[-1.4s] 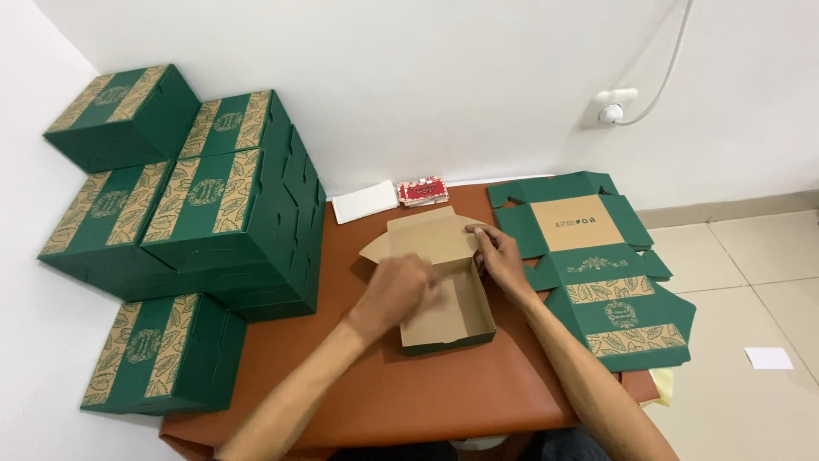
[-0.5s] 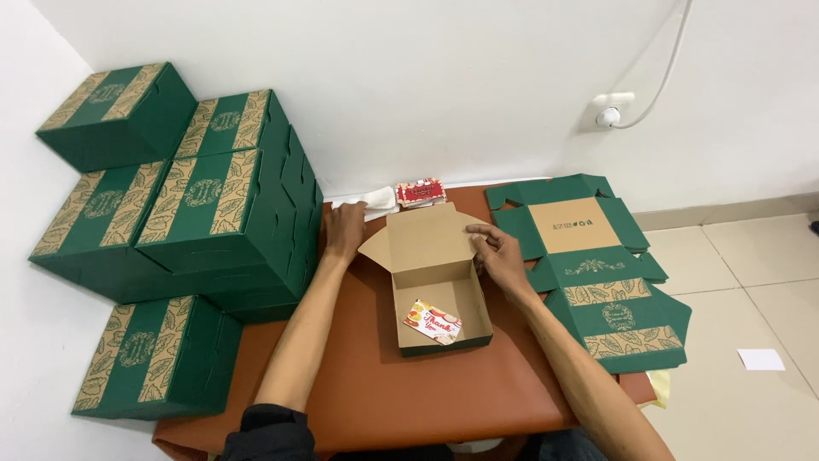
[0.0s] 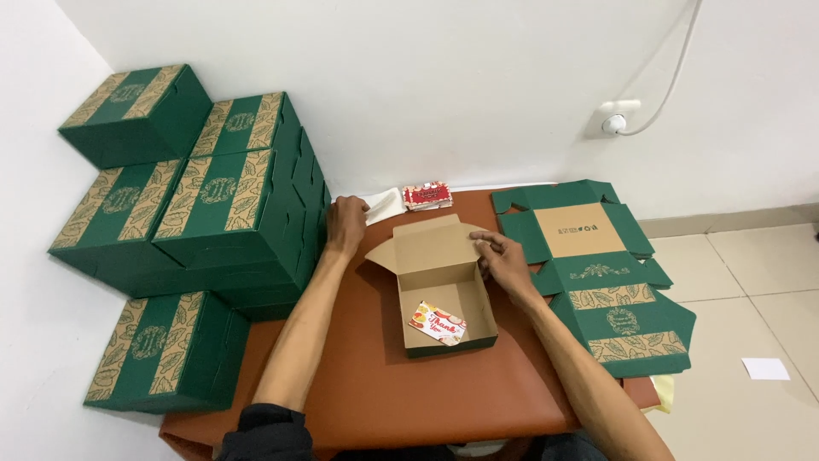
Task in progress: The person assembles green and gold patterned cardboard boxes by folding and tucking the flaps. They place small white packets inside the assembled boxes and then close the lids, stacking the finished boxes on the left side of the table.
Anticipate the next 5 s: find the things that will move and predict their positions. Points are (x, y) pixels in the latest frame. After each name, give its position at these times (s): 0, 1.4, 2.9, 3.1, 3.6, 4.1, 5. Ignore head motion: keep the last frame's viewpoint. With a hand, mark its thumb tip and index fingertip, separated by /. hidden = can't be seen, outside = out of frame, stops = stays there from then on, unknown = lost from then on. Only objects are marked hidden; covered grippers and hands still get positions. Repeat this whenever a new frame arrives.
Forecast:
green and gold cardboard box: (444, 298) (442, 288) (435, 261) (435, 261) (435, 261) (425, 258) (426, 257)
flat white packet: (379, 205) (443, 300) hidden hidden hidden hidden hidden
left hand: (363, 217)/(369, 213) (384, 237)/(376, 222) (401, 268)/(402, 249) (400, 269)/(402, 249) (397, 301)/(409, 257) (410, 287)/(421, 263) (405, 282)/(421, 266)
right hand: (480, 242)/(472, 236) (485, 233)/(502, 198) (474, 265)/(476, 244) (470, 266)/(474, 244) (484, 278)/(460, 242) (443, 276)/(434, 254) (445, 270)/(440, 259)

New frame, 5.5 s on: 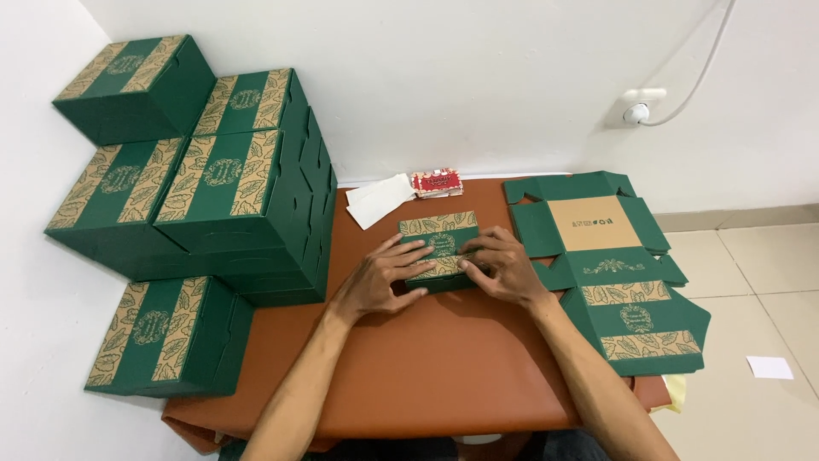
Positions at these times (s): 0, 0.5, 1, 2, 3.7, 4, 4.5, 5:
green and gold cardboard box: (443, 251) (441, 251) (423, 264) (87, 358) (119, 320) stops
left hand: (427, 292)/(438, 267) (431, 298)/(418, 227) (429, 318)/(383, 244) (163, 390)/(13, 392) unknown
right hand: (458, 263)/(470, 272) (462, 252)/(452, 238) (497, 227)/(487, 219) (481, 239)/(478, 229) (470, 250)/(466, 242) (468, 253)/(463, 246) (498, 239)/(494, 228) (527, 232)/(538, 230)

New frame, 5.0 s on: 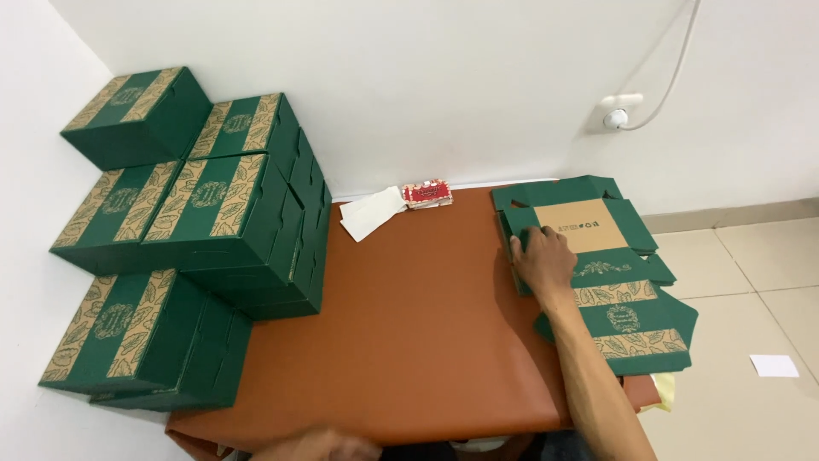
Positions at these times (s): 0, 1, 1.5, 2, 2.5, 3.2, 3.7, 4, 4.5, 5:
flat green and gold box blank: (598, 266) (597, 264) (597, 263) (604, 260) (588, 235) (604, 230) (646, 239) (633, 216) (480, 235) (446, 221)
left hand: outside/(376, 453) (435, 280)/(433, 274) (437, 282)/(433, 276) (437, 286)/(434, 276) (436, 287)/(436, 276) (437, 287)/(435, 275) (436, 286)/(434, 275) (435, 287)/(433, 259) (414, 279)/(392, 218) (383, 243)/(373, 233)
right hand: (515, 237)/(527, 235) (537, 224)/(537, 221) (549, 218)/(551, 210) (536, 223)/(549, 224) (582, 208)/(578, 214) (611, 241)/(609, 240) (657, 245)/(652, 248) (591, 241)/(626, 233) (548, 229)/(544, 205) (556, 208)/(513, 205)

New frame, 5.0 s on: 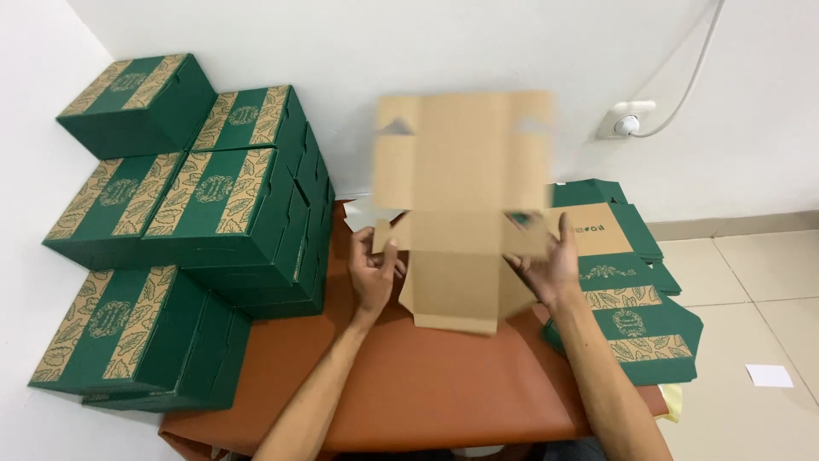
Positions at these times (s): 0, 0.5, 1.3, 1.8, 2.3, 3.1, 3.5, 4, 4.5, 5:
flat green and gold box blank: (458, 220) (436, 239) stops
left hand: (390, 242)/(379, 231) (396, 244)/(389, 233) (412, 287)/(412, 277) (417, 316)/(420, 267) (399, 296)/(393, 283) (445, 309)/(427, 297) (427, 318)/(427, 296) (409, 269)/(377, 228) (413, 270)/(422, 253) (402, 261)/(388, 252)
right hand: (566, 211)/(521, 206) (476, 273)/(468, 244) (480, 295)/(470, 276) (467, 292)/(467, 273) (476, 282)/(481, 275) (453, 306)/(458, 287) (464, 312)/(455, 287) (463, 270)/(482, 232) (462, 268)/(454, 232) (461, 263)/(458, 240)

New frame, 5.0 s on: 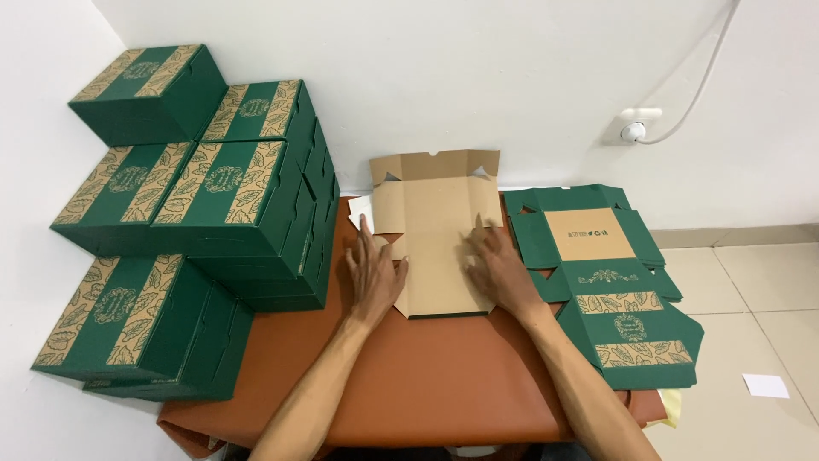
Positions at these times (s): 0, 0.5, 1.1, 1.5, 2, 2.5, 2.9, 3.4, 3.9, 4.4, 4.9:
flat green and gold box blank: (439, 242) (441, 245) (439, 240) (434, 267) (433, 270) (437, 266) (441, 273) (440, 278) (437, 284) (437, 293) (443, 319)
left hand: (405, 260)/(391, 250) (440, 334)/(440, 322) (404, 253)/(384, 227) (411, 258)/(383, 235) (418, 287)/(387, 238) (399, 266)/(397, 258) (385, 302)/(414, 278) (437, 293)/(438, 278) (437, 297)/(445, 281) (417, 283)/(374, 247) (432, 290)/(431, 239)
right hand: (464, 264)/(461, 241) (472, 262)/(476, 251) (479, 242)/(480, 250) (494, 233)/(493, 229) (456, 279)/(466, 248) (475, 260)/(487, 235) (489, 240)/(477, 286) (455, 281)/(452, 266) (451, 269)/(456, 257) (461, 285)/(481, 295) (442, 286)/(449, 248)

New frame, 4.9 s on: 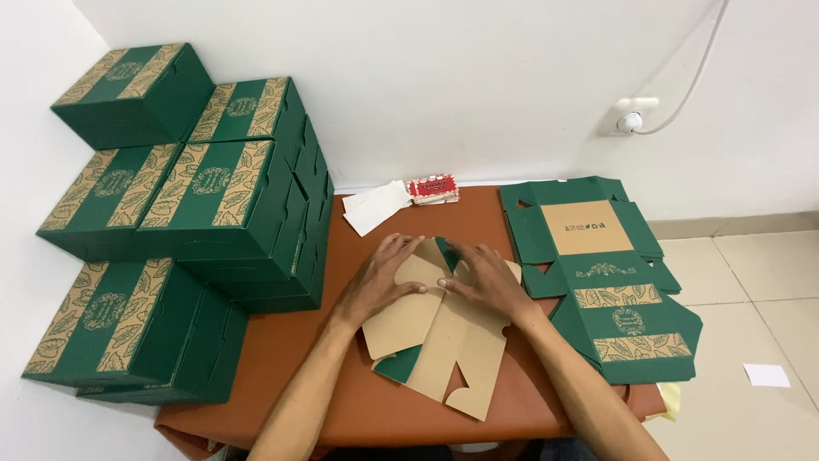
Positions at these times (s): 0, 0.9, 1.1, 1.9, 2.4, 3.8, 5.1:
flat green and gold box blank: (439, 316) (426, 342) (422, 325) (444, 288) (439, 286) (449, 279) (445, 275)
left hand: (428, 288)/(426, 236) (401, 262)/(428, 244) (401, 256)/(410, 236) (393, 250)/(389, 242) (387, 282)/(369, 245) (390, 246)/(384, 235) (385, 249)/(370, 235)
right hand: (438, 283)/(445, 244) (436, 313)/(437, 279) (448, 268)/(452, 271) (482, 265)/(481, 227) (482, 270)/(476, 233) (513, 226)/(537, 207) (458, 293)/(455, 274)

